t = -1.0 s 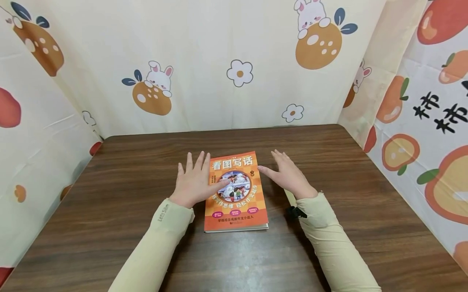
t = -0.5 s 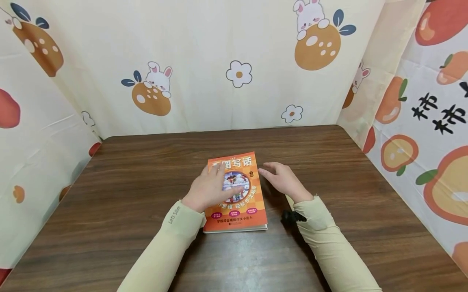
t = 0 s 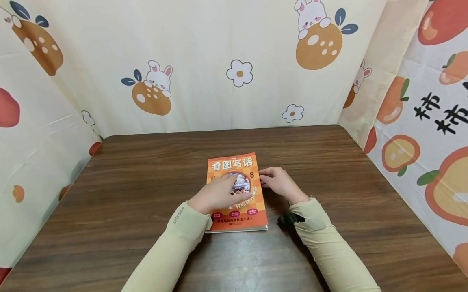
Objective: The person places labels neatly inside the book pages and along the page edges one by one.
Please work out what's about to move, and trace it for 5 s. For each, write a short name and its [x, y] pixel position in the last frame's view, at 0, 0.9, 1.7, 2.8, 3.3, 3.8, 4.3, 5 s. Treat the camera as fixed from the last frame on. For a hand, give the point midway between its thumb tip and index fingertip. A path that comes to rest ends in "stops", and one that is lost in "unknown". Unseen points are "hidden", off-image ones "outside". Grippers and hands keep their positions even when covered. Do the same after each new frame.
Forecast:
orange workbook: [235, 192] [235, 193] [236, 193] [234, 193] [230, 192] [227, 191] [220, 191] [211, 190]
left hand: [245, 185] [250, 197] [258, 196] [238, 175] [219, 168] [209, 174] [194, 175] [175, 180]
right hand: [260, 175] [262, 174] [261, 169] [246, 188] [243, 195] [238, 195] [221, 192] [203, 192]

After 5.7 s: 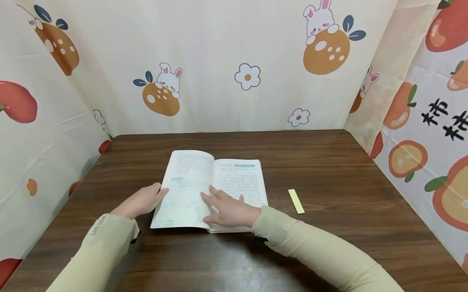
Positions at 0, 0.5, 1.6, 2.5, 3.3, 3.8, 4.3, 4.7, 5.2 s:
left hand: [162, 193] [161, 200] [216, 183] [228, 182] [221, 185] [217, 186] [207, 187] [203, 185] [209, 190]
right hand: [201, 207] [198, 211] [196, 210] [205, 211] [282, 193] [291, 199] [288, 195] [292, 206] [294, 206]

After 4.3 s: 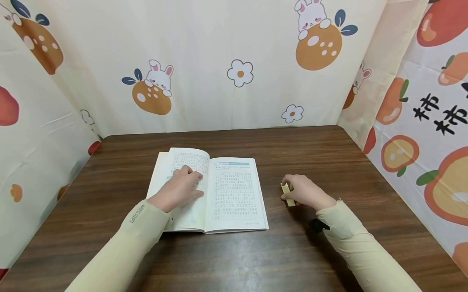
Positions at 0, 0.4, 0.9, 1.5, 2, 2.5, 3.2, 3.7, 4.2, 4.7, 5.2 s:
yellow sticky label: hidden hidden hidden hidden hidden [289, 187] [288, 179] [289, 178] [291, 175] [289, 176] [282, 184]
left hand: [201, 187] [197, 185] [203, 191] [212, 197] [217, 200] stops
right hand: [283, 193] [288, 204] [289, 204] [289, 203] [290, 198] [290, 192] [286, 190] [285, 187] [285, 184] [286, 184] [284, 189]

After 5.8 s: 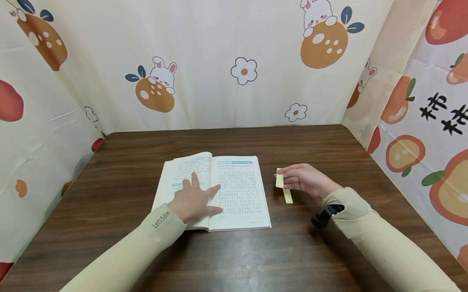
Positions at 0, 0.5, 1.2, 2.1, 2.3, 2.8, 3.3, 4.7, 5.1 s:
yellow sticky label: [280, 179] [278, 174] [273, 171] [261, 167] stops
right hand: [281, 175] [273, 169] [264, 166] [257, 166] stops

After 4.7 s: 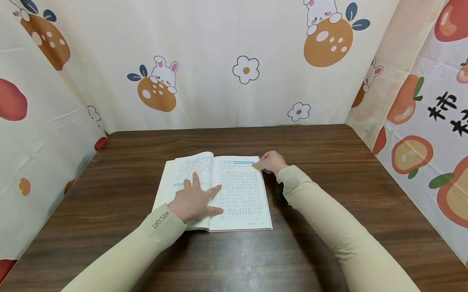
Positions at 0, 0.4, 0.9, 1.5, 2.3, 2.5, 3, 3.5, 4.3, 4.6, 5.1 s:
yellow sticky label: hidden hidden hidden hidden hidden hidden hidden hidden [290, 187] [290, 183] [289, 177]
right hand: [257, 167] [256, 168] [258, 168] [266, 165] [280, 177] [284, 187] [289, 202] [290, 199] [290, 189] [291, 190] [288, 187]

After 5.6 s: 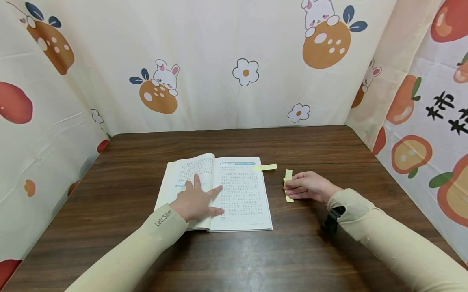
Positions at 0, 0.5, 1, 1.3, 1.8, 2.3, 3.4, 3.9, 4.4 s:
yellow sticky label: [289, 176] [290, 175] [291, 175] [289, 176] [288, 181] [286, 181] [269, 181] stops
right hand: [288, 185] [289, 184] [289, 186] [288, 187] [286, 176] [281, 178] [263, 180] stops

